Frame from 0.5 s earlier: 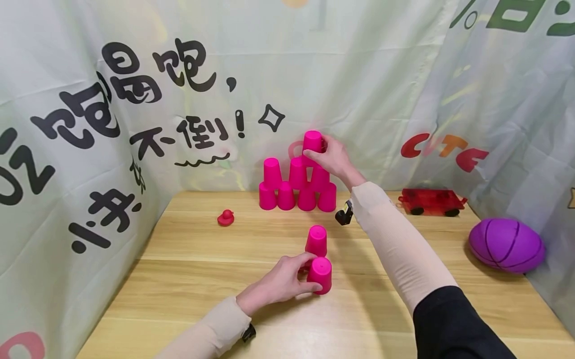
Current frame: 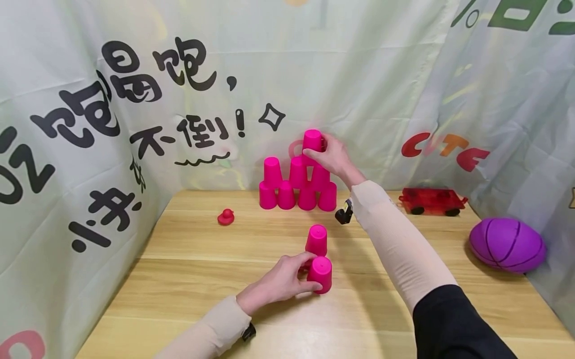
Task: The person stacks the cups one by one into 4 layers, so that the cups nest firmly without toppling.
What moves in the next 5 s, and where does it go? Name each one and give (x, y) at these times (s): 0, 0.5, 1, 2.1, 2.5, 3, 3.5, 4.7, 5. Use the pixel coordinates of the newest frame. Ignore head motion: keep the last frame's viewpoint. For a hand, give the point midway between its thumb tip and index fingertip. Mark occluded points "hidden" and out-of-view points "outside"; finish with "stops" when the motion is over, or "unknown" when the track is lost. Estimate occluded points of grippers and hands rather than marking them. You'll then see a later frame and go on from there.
pink plastic cup: (320, 274) (320, 274) (296, 255) (281, 159) (283, 152) (284, 148) stops
left hand: (327, 277) (327, 277) (303, 255) (287, 159) (289, 151) (290, 145) (292, 143) (267, 152) (271, 158)
right hand: (315, 144) (321, 143) (332, 182) (318, 238) stops

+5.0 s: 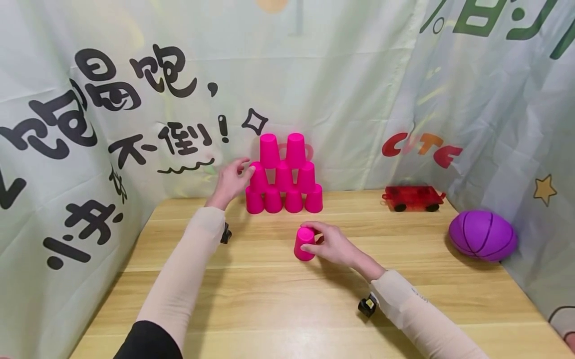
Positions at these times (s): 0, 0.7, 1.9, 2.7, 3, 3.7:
pink plastic cup: (305, 243) (305, 244) (295, 147) (283, 117) stops
right hand: (305, 239) (307, 242) (296, 149) (284, 116) stops

